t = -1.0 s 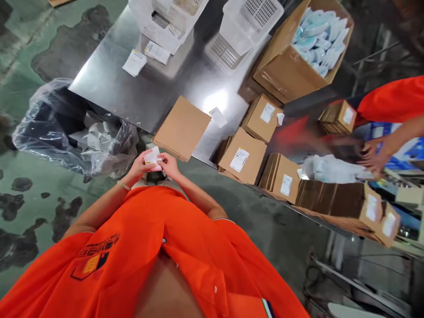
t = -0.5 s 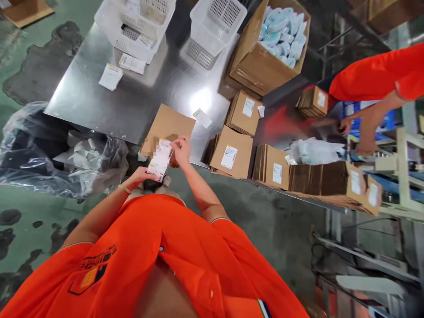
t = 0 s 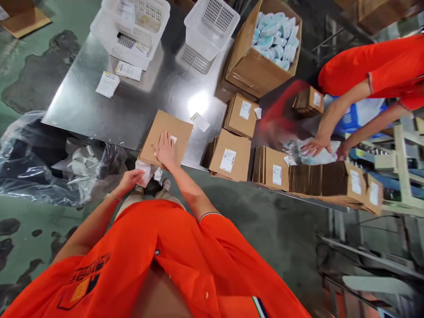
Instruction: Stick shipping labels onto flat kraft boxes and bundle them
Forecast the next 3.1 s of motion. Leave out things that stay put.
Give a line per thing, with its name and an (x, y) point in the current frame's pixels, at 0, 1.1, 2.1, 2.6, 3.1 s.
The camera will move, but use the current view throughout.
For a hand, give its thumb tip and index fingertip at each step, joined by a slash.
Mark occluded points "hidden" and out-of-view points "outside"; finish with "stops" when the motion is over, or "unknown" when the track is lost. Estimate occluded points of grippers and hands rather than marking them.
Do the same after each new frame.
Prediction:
stack of shipping labels: hidden (144, 177) (155, 173) (142, 173) (157, 176)
flat kraft box: hidden (166, 141) (166, 141) (166, 142) (228, 148)
white shipping label: (170, 142) (229, 158) (229, 158) (229, 158) hidden
white shipping label: hidden hidden (164, 150) (164, 148) (225, 155)
right hand: (159, 144)/(165, 133) (150, 184)/(151, 182) (173, 139)/(173, 138) (174, 146)/(182, 138) (243, 158)/(240, 159)

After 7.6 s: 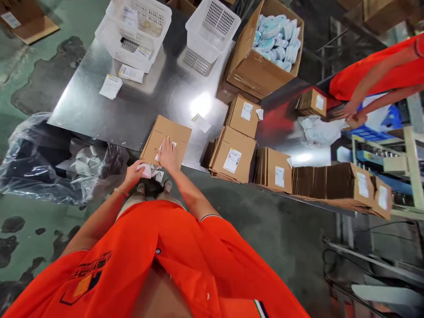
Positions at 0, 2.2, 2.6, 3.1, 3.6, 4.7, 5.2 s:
stack of shipping labels: (144, 170) (142, 173) (156, 177) (158, 177) (155, 177) (158, 175) (150, 174)
flat kraft box: hidden (166, 142) (184, 146) (232, 155) stops
white shipping label: (165, 151) (230, 160) (230, 160) hidden hidden hidden hidden
white shipping label: hidden (164, 150) (184, 154) (229, 162) stops
left hand: (145, 168)/(146, 164) (145, 172)/(144, 169) (161, 172)/(160, 165) (156, 174)/(151, 161) (160, 178)/(157, 170) (163, 182)/(160, 179) (151, 170)/(149, 167)
right hand: (162, 150)/(168, 140) (162, 150)/(166, 141) (201, 154)/(204, 150) (165, 180)/(167, 178) (156, 173)/(157, 172) (174, 144)/(172, 145) (169, 149)/(172, 139)

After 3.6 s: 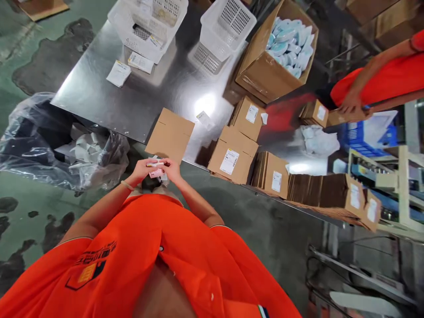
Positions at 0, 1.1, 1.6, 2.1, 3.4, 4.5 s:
flat kraft box: (170, 136) (170, 136) (170, 136) (222, 142) (237, 155) (237, 155)
flat kraft box: hidden hidden hidden (171, 135) (171, 135) (186, 137)
white shipping label: hidden (167, 144) (168, 143) (215, 151) (236, 162) (236, 162)
left hand: (160, 170)/(157, 162) (163, 174)/(160, 171) (152, 162)/(150, 158) (164, 162)/(162, 160) unknown
right hand: (157, 164)/(158, 164) (177, 138)/(175, 139) (171, 142)/(175, 133) (235, 152)/(233, 151) (167, 161)/(166, 164) (202, 147)/(204, 145)

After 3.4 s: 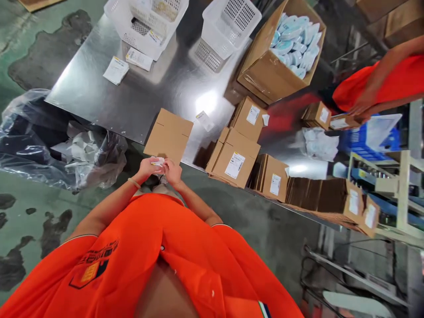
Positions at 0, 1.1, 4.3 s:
flat kraft box: (169, 136) (184, 138) hidden
right hand: (164, 162)/(163, 165) (201, 148)/(202, 146) (157, 170)/(159, 164)

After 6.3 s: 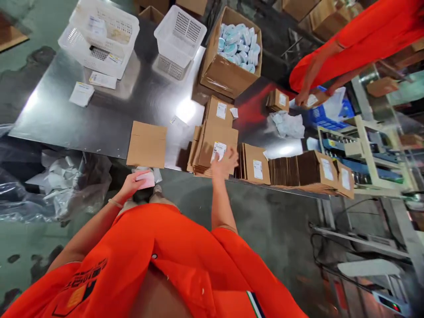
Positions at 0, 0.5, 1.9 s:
stack of shipping labels: (146, 179) (139, 177) (134, 181)
left hand: (149, 180)/(149, 173) (138, 175)/(136, 170) (136, 182)/(135, 187)
right hand: (209, 153)/(213, 149) (141, 177)/(141, 173) (146, 151)/(146, 141)

